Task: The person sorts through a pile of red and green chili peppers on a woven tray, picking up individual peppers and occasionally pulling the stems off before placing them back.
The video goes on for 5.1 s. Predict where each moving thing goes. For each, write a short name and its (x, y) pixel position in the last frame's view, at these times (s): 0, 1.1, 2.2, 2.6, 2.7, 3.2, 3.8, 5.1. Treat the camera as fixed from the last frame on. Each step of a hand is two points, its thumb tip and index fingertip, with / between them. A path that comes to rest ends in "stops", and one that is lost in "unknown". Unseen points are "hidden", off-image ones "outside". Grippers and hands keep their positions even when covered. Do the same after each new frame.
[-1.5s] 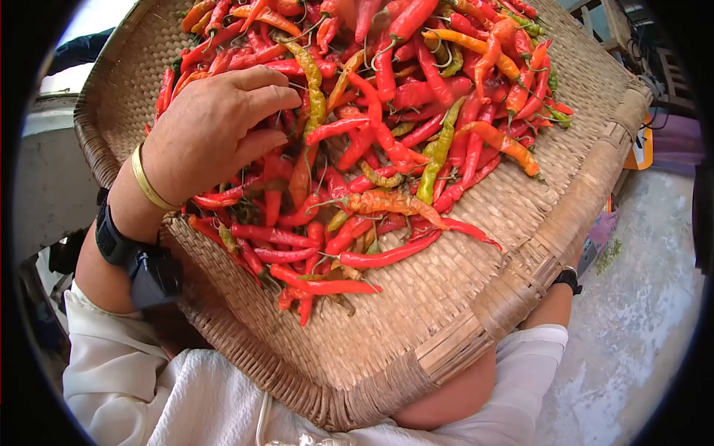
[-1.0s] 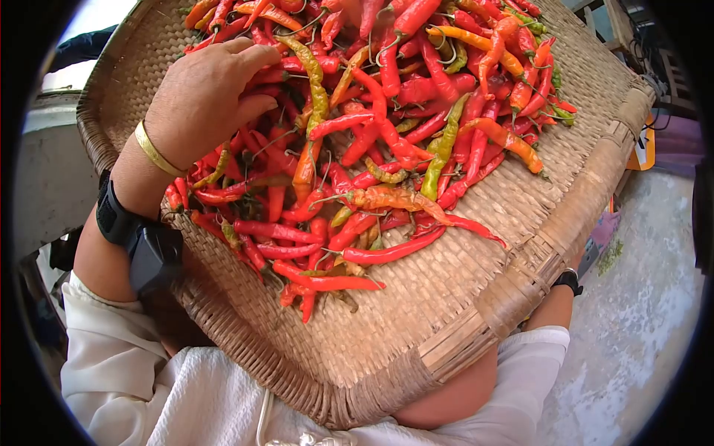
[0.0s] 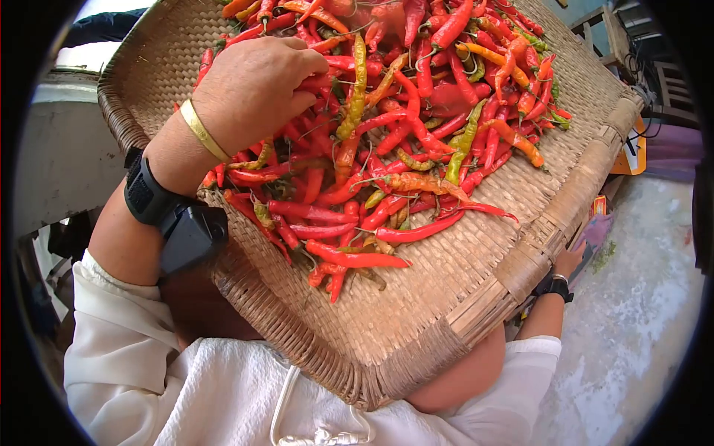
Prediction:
wrinkled orange chili pepper: (422, 184) (422, 184) hidden hidden hidden hidden (494, 111) (441, 78)
left hand: (301, 93)/(317, 64) (326, 104)/(320, 82) outside (368, 174)/(373, 154) (368, 177)/(372, 157) (369, 95)/(379, 47) (352, 112)/(355, 97) (392, 118)/(407, 112)

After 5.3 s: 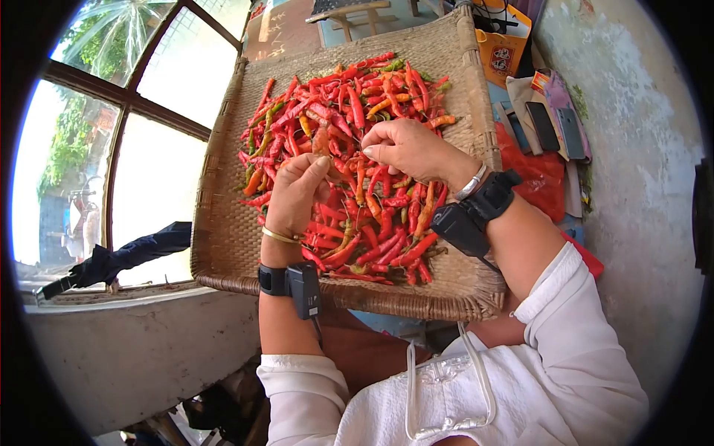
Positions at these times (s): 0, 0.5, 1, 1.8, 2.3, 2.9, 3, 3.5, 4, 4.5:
left hand: (317, 155)/(327, 160) (335, 205)/(323, 192) (315, 197)/(308, 196) (301, 189)/(307, 174) (305, 186)/(306, 179) (340, 175)/(336, 165) (339, 177)/(331, 164) (316, 210)/(307, 201) (320, 115)/(315, 106) (344, 119)/(320, 99)
right hand: (368, 154)/(366, 150) (401, 189)/(404, 178) (374, 163)/(368, 148) (403, 205)/(398, 199) (378, 119)/(376, 94) (350, 169)/(343, 164) (353, 159)/(345, 159) (367, 141)/(367, 116) (405, 105)/(414, 78) (396, 119)/(402, 86)

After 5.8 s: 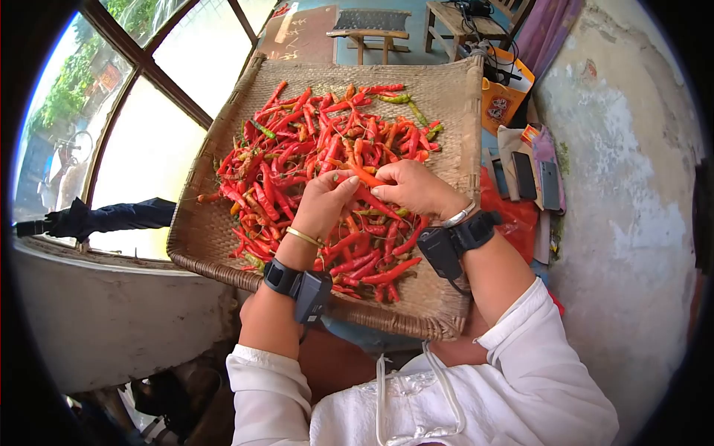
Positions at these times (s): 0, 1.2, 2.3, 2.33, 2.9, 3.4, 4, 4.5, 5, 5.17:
smooth orange chili pepper: (366, 176) hidden (351, 174) (349, 174) (351, 173) (351, 173) (351, 173) (366, 179) (403, 103) (403, 103)
tapered red chili pepper: hidden hidden hidden hidden (325, 150) (327, 141) (379, 109) hidden hidden hidden
left hand: (353, 175)/(356, 175) (365, 194)/(359, 177) (350, 184)/(348, 174) (345, 179)/(342, 172) (331, 178)/(318, 158) (331, 161)/(326, 156) (352, 166)/(352, 162) (352, 181)/(353, 176) (346, 188)/(344, 179) (349, 186)/(352, 174)
right hand: (376, 192)/(378, 189) (373, 153)/(372, 138) (370, 144)/(375, 154) (376, 137)/(380, 146) (410, 187)/(410, 180) (407, 126)/(406, 118) (391, 128)/(384, 144) (366, 190)/(370, 183) (385, 146)/(388, 145) (372, 176)/(377, 161)

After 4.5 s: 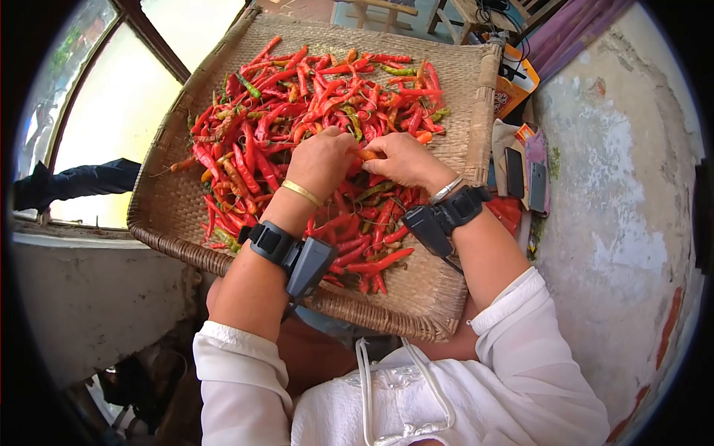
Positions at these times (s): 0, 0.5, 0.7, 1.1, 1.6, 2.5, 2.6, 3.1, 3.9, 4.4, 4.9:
smooth orange chili pepper: (367, 155) (420, 77) (420, 77) (420, 77) hidden hidden hidden hidden hidden hidden hidden
long yellow-green chili pepper: (377, 190) (377, 190) (377, 190) (377, 190) (417, 131) (408, 153) (392, 145) (387, 159) (408, 115) stops
plump red chili pepper: hidden (374, 137) (374, 137) (371, 150) (426, 80) hidden hidden hidden hidden hidden hidden
left hand: (349, 155)/(350, 149) (341, 162)/(340, 151) (344, 160)/(349, 146) (341, 166)/(344, 151) (346, 143)/(343, 137) (399, 171)/(395, 176) (387, 162)/(383, 169) (371, 173)/(370, 158) (332, 219)/(330, 198) (310, 235)/(310, 217) (285, 219)/(289, 211)
right hand: (365, 167)/(369, 160) (394, 121)/(394, 121) (372, 152)/(378, 135) (374, 161)/(373, 139) (440, 96)/(433, 81) (434, 107)/(430, 99) (454, 94)/(452, 86) (400, 146)/(393, 147) (424, 177)/(418, 163) (413, 143)/(406, 125) (401, 153)/(396, 147)

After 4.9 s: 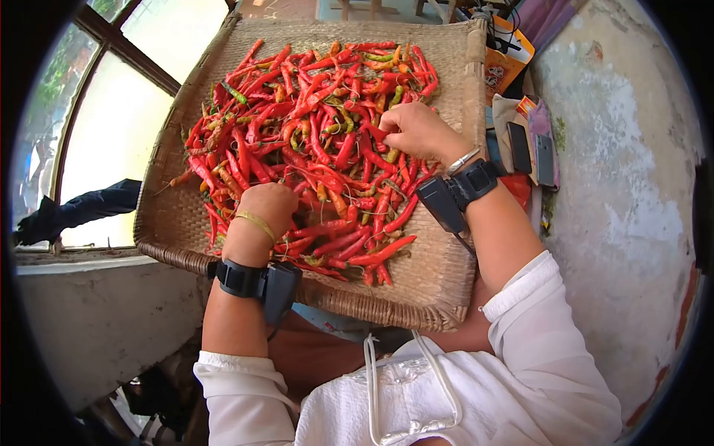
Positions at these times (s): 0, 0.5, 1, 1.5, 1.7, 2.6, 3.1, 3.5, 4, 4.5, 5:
curved yellow-green chili pepper: hidden hidden hidden hidden hidden hidden hidden hidden (346, 125) (349, 126) (384, 119)
long red chili pepper: hidden (325, 180) (411, 58) hidden hidden hidden hidden hidden hidden hidden hidden
wrinkled red chili pepper: hidden hidden hidden hidden hidden hidden hidden (364, 172) (388, 101) hidden hidden
left hand: (283, 219)/(286, 210) (304, 188)/(304, 184) (346, 172)/(343, 161) (359, 157)/(365, 150) (359, 149)/(365, 142) (336, 112)/(319, 79) (341, 160)/(354, 140) (354, 180)/(361, 164) (325, 129)/(321, 113) (320, 151)/(314, 131) (321, 161)/(321, 142)
right hand: (391, 140)/(385, 133) (345, 177)/(339, 166) (381, 115)/(379, 118) (379, 144)/(376, 144) (412, 82)/(412, 72) (392, 101)/(384, 97) (392, 112)/(384, 110) (373, 164)/(359, 154) (403, 109)/(393, 112) (354, 140)/(351, 111) (381, 97)/(382, 94)

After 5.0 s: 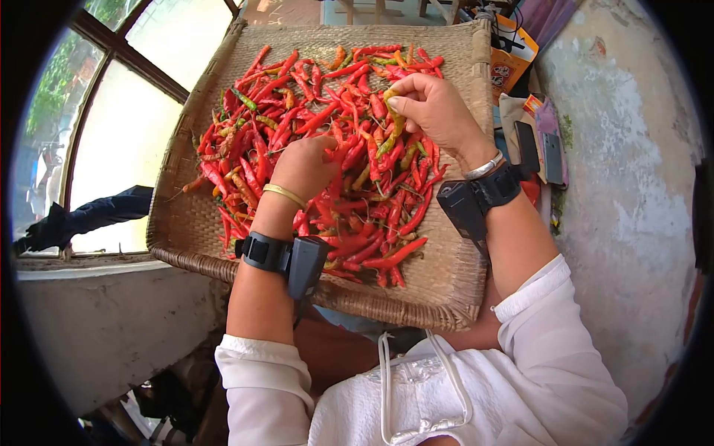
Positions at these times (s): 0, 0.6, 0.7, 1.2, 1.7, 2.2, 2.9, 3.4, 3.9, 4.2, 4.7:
curved yellow-green chili pepper: (395, 123) (430, 92) stops
slender red chili pepper: hidden hidden hidden (354, 149) (316, 95) hidden hidden hidden hidden hidden hidden
straight red chili pepper: hidden hidden hidden hidden hidden hidden hidden hidden hidden (368, 148) (358, 121)
left hand: (334, 165)/(333, 146) (343, 121)/(327, 92) (346, 146)/(331, 115) (337, 169)/(328, 140) (321, 112)/(306, 92) (356, 164)/(352, 154) (363, 173)/(359, 172) (338, 119)/(330, 89) (359, 167)/(352, 140) (372, 170)/(361, 154) (368, 145)/(367, 151)
right hand: (391, 101)/(392, 98) (389, 185)/(373, 167) (388, 191)/(373, 174) (380, 168)/(371, 164) (393, 154)/(397, 144) (397, 146)/(394, 132) (386, 145)/(371, 130) (396, 151)/(384, 144) (409, 110)/(401, 88) (380, 151)/(372, 128) (413, 93)/(420, 78)

